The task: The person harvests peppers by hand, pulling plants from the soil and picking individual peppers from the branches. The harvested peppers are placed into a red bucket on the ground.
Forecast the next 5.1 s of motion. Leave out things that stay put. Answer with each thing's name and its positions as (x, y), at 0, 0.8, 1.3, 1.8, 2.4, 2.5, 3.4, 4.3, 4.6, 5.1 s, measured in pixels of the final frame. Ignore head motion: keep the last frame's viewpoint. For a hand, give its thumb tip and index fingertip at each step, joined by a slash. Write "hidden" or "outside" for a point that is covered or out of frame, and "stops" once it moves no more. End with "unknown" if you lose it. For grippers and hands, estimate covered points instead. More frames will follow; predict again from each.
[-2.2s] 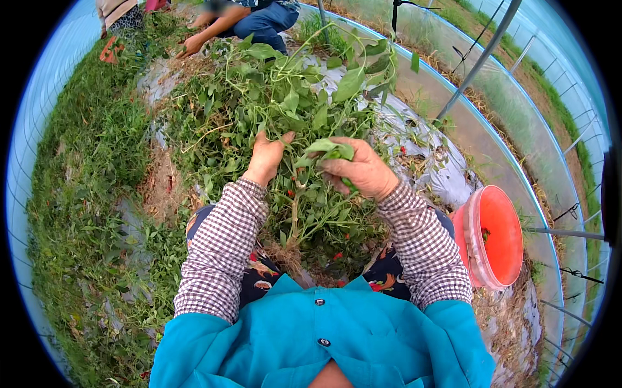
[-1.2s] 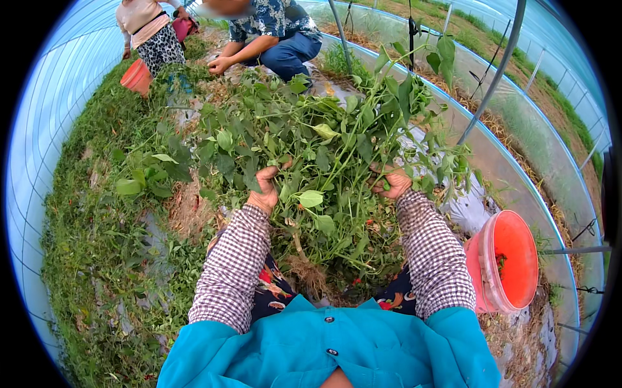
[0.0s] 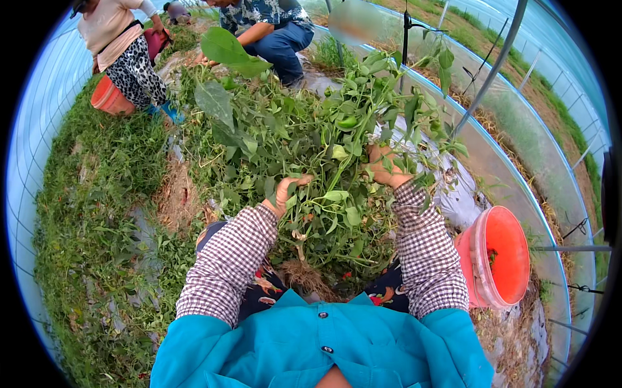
leafy pepper plant with roots: (321, 165) (309, 165) (324, 181) (325, 179) (332, 176) (333, 176) (318, 179) (323, 177) (328, 179) (327, 180)
handful of green peppers: hidden hidden (406, 121) (452, 134) hidden hidden (366, 163) (386, 167) (409, 160) (440, 151)
left hand: (277, 187)/(286, 181) (317, 184)/(323, 187) (323, 192)/(325, 194) (322, 194)/(326, 196) (325, 187)/(327, 193) (324, 185)/(327, 192) (314, 186)/(320, 186) (319, 187)/(320, 186) (326, 189)/(325, 189) (312, 191)/(314, 190)
right hand: (341, 157)/(339, 148) (364, 140)/(373, 131) (395, 122)/(398, 124) (455, 115)/(454, 117) (358, 160)/(358, 142) (360, 160)/(360, 143) (365, 136)/(360, 148) (369, 144)/(370, 144) (374, 147)/(384, 136) (443, 132)/(441, 132)

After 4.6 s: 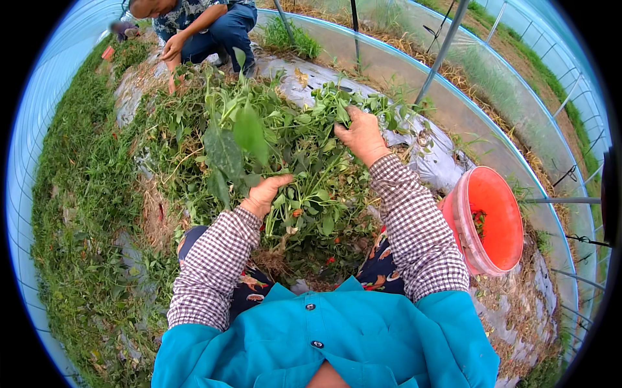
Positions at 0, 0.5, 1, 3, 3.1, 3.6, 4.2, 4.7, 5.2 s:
leafy pepper plant with roots: (296, 165) (296, 166) (293, 162) (334, 189) (334, 190) (361, 199) (351, 193) (345, 168) (127, 131)
handful of green peppers: (375, 132) (408, 117) (487, 211) hidden hidden hidden hidden hidden hidden
left hand: (295, 175)/(296, 175) (282, 180)/(285, 178) (284, 183)/(285, 170) (326, 227)/(318, 198) (327, 227)/(319, 198) (332, 220)/(335, 195) (326, 214)/(327, 184) (315, 187)/(316, 163) (121, 124)/(125, 120)
right hand: (337, 125)/(346, 112) (408, 97)/(407, 98) (491, 195)/(501, 189) (435, 117)/(440, 117) (449, 114)/(455, 116) (446, 155)/(448, 145) (370, 143)/(365, 139) (391, 132)/(388, 118) (378, 112)/(380, 99)

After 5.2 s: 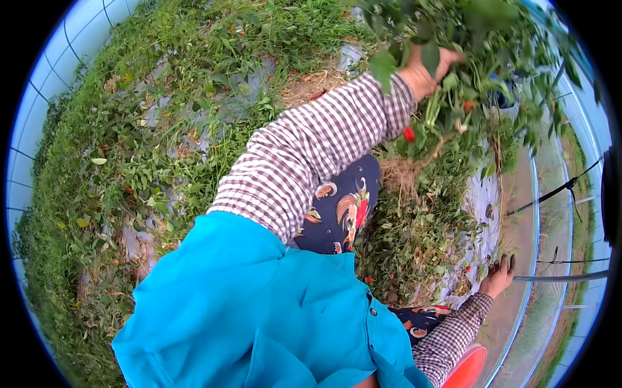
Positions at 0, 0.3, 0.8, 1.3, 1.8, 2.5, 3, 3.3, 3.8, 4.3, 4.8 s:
leafy pepper plant with roots: (462, 68) outside (159, 97) (232, 192) (244, 180) (244, 179) (268, 186) hidden hidden hidden hidden
pepper plant with red peppers: hidden hidden hidden hidden hidden hidden (415, 185) (415, 185) (420, 194) (456, 211) (455, 230)
left hand: (461, 57)/(452, 54) outside (155, 94)/(157, 89) (232, 225)/(229, 214) (229, 191)/(223, 194) (240, 216)/(238, 203) (339, 123)/(333, 122) (428, 200)/(425, 194) (415, 197)/(402, 186) (427, 206)/(418, 202) (428, 248)/(425, 238)
right hand: (505, 258)/(512, 254) (493, 236)/(500, 229) (479, 230)/(485, 222) (466, 236)/(471, 226) (458, 234)/(462, 227) (457, 228)/(459, 220) (484, 223)/(485, 216) (502, 232)/(505, 227) (507, 263)/(510, 257) (496, 239)/(499, 234) (445, 263)/(451, 259)

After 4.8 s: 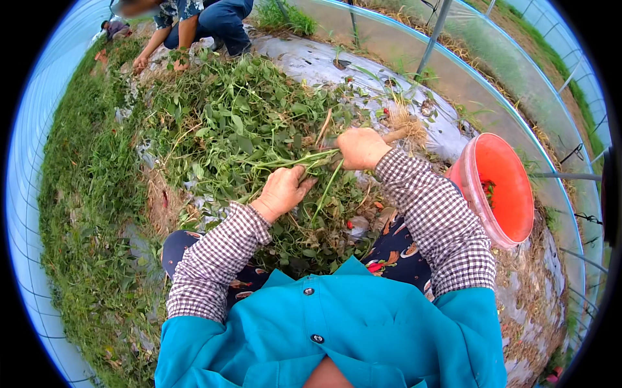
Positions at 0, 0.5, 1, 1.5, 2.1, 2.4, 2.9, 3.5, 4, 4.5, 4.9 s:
pepper plant with red peppers: (277, 163) (369, 65) (392, 52) (397, 40) (394, 38) (394, 53) (385, 51) (304, 96) (281, 117) (308, 118) (270, 127)
twig with dry leaves: hidden hidden (366, 131) (291, 117) (203, 125) (164, 115) hidden hidden hidden hidden hidden
green pepper: hidden hidden hidden hidden hidden hidden hidden hidden hidden (325, 141) (297, 154)
left hand: (312, 182)/(301, 181) (333, 42)/(328, 38) (320, 190)/(315, 163) (295, 131)/(301, 146) (198, 121)/(205, 117) (173, 135)/(178, 134) (293, 135)/(313, 139) (215, 68)/(227, 65) (225, 91)/(233, 87) (289, 146)/(285, 159) (306, 179)/(295, 166)
right hand: (346, 161)/(348, 149) (362, 71)/(368, 59) (382, 64)/(375, 68) (368, 83)/(368, 83) (391, 86)/(395, 75) (404, 76)/(404, 73) (389, 82)/(388, 78) (322, 148)/(336, 147) (317, 175)/(315, 174) (306, 185)/(309, 171) (287, 197)/(285, 184)

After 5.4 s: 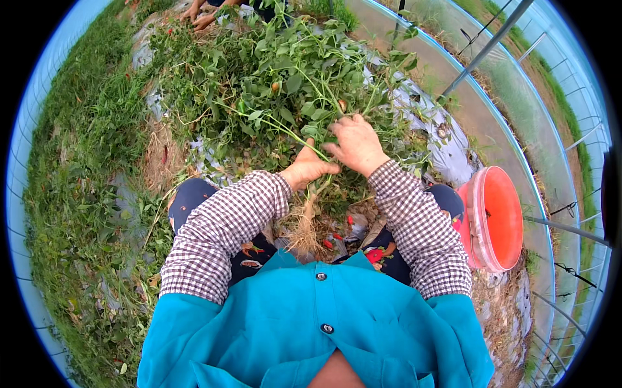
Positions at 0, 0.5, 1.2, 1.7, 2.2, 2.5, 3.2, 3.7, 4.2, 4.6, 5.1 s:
pepper plant with red peppers: (316, 112) (325, 107) (334, 90) (361, 88) (362, 96) (331, 70) (320, 76) (285, 66) (256, 68) (262, 64) (256, 79)
green pepper: hidden hidden (431, 138) hidden hidden hidden hidden hidden (439, 103) hidden hidden
red pepper: hidden hidden hidden hidden hidden hidden (410, 80) (389, 63) (360, 29) (375, 33) (365, 54)
left hand: (340, 170)/(309, 138) (338, 171)/(310, 144) (319, 119)/(323, 116) (355, 159)/(353, 129) (271, 80)/(279, 92) (315, 87)/(319, 80) (340, 112)/(339, 104) (284, 96)/(296, 93) (245, 89)/(257, 84) (235, 95)/(251, 89) (237, 109)/(254, 104)
right hand: (332, 143)/(336, 129) (360, 132)/(359, 111) (447, 120)/(423, 134) (393, 105)/(390, 105) (375, 115)/(366, 112) (346, 136)/(344, 123) (326, 157)/(331, 136) (321, 148)/(313, 119) (440, 78)/(432, 76) (364, 100)/(368, 90) (369, 103)/(366, 96)

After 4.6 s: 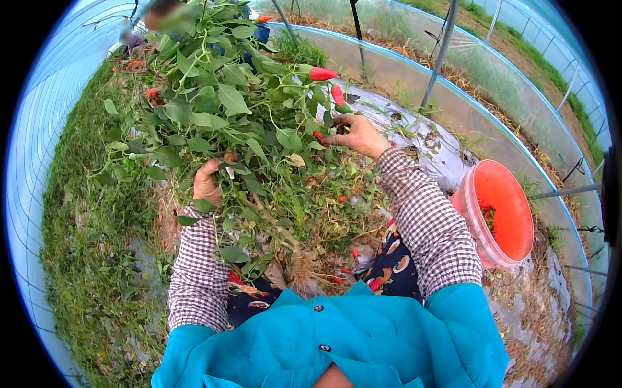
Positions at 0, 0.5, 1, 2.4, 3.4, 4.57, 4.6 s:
pepper plant with red peppers: (233, 131) (233, 144) (252, 147) (246, 150) (258, 143) stops
red pepper: (322, 75) (320, 97) (340, 115) (393, 111) hidden hidden hidden
left hand: (216, 162)/(229, 154) (221, 174)/(235, 166) (234, 188)/(246, 181) (245, 189)/(255, 183) (255, 185)/(268, 181) (276, 168)/(283, 165) (276, 169)/(283, 166)
right hand: (331, 139)/(334, 128) (339, 140)/(336, 134) (400, 108)/(401, 111) (393, 96)/(390, 100) (361, 122)/(363, 117) (292, 188)/(297, 179) (292, 190)/(297, 180)

